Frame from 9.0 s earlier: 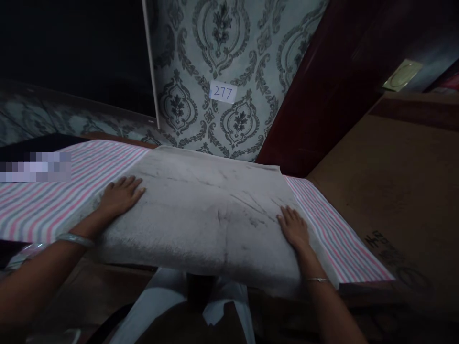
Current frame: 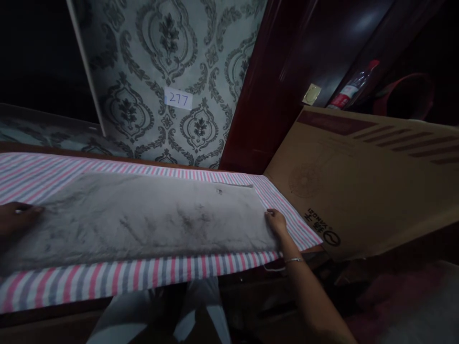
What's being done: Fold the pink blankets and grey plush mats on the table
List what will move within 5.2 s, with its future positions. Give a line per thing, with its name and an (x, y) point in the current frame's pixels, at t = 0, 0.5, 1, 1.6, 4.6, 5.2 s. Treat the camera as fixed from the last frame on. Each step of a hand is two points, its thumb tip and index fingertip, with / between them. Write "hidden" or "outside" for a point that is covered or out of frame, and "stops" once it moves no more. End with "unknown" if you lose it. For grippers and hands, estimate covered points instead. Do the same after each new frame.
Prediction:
grey plush mat: (158, 218) (158, 221) (169, 216) (169, 221) stops
right hand: (267, 213)/(266, 211) (253, 192)/(257, 193) (242, 188)/(245, 183) (210, 203)/(210, 194) (272, 239)/(275, 231) (210, 248)/(209, 232)

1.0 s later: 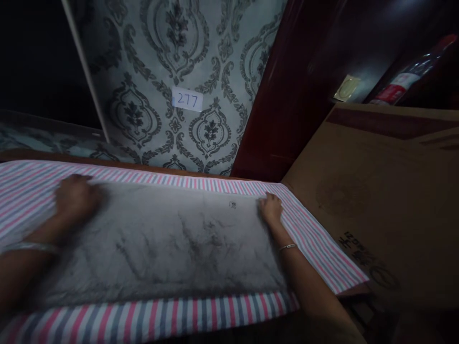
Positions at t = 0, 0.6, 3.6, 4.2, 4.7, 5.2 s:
left hand: (120, 185)/(113, 178) (158, 202)/(158, 192) (9, 273)/(22, 255) (103, 273)/(108, 245) unknown
right hand: (258, 199)/(262, 193) (222, 218)/(222, 206) (300, 271)/(302, 257) (222, 279)/(221, 256) (241, 279)/(239, 258) (244, 250)/(240, 233)

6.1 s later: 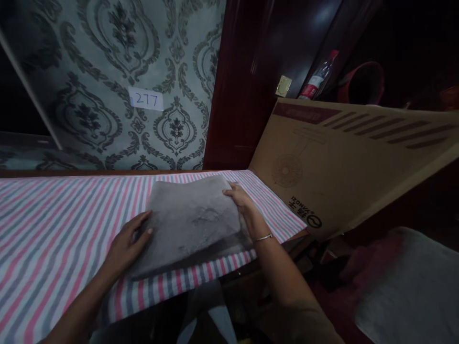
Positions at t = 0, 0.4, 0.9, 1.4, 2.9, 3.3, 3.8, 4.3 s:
grey plush mat: (192, 222) (207, 222) (210, 220) (211, 220) (142, 206) (141, 235) stops
left hand: (150, 227)/(150, 213) (166, 229)/(163, 217) (166, 231)/(165, 219) (167, 232)/(166, 219) (71, 184)/(83, 181) (64, 253)/(61, 237) (156, 204)/(158, 195) (134, 204)/(129, 196)
right hand: (222, 194)/(218, 185) (245, 204)/(245, 205) (246, 198)/(247, 197) (258, 217)/(258, 210) (224, 185)/(217, 185) (207, 224)/(208, 214) (159, 208)/(158, 197) (162, 207)/(166, 196)

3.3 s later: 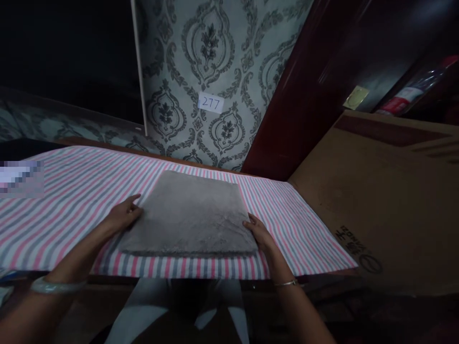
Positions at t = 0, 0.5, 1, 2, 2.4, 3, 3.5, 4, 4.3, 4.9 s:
left hand: (142, 208)/(140, 196) (203, 191)/(204, 183) (186, 186)/(182, 178) (172, 207)/(170, 195) (201, 242)/(201, 223) (144, 241)/(145, 226) (214, 233)/(217, 217) (157, 219)/(155, 204) (205, 209)/(208, 195) (184, 185)/(182, 178)
right hand: (243, 222)/(244, 213) (204, 195)/(204, 185) (206, 194)/(209, 186) (222, 226)/(229, 212) (206, 236)/(209, 218) (208, 236)/(210, 219) (218, 225)/(218, 211) (217, 227)/(218, 213) (223, 205)/(224, 194) (218, 208)/(219, 198)

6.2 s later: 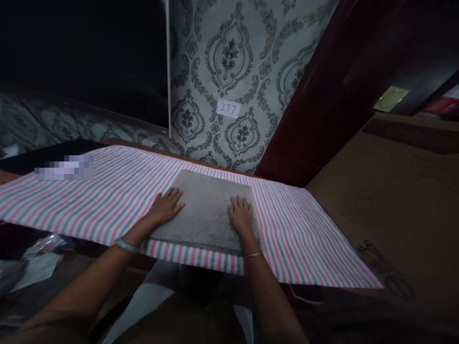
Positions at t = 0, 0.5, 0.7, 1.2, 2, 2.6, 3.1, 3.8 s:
left hand: (182, 203)/(182, 191) (221, 227)/(226, 212) (230, 235)/(234, 220) (171, 221)/(171, 206) (228, 208)/(231, 199) (203, 183)/(202, 177) (181, 192)/(181, 183) (162, 203)/(159, 198)
right hand: (230, 206)/(231, 197) (241, 206)/(235, 198) (238, 212)/(232, 203) (238, 212)/(233, 203) (238, 209)/(237, 202) (230, 198)/(232, 191) (231, 198)/(233, 191) (248, 227)/(251, 215)

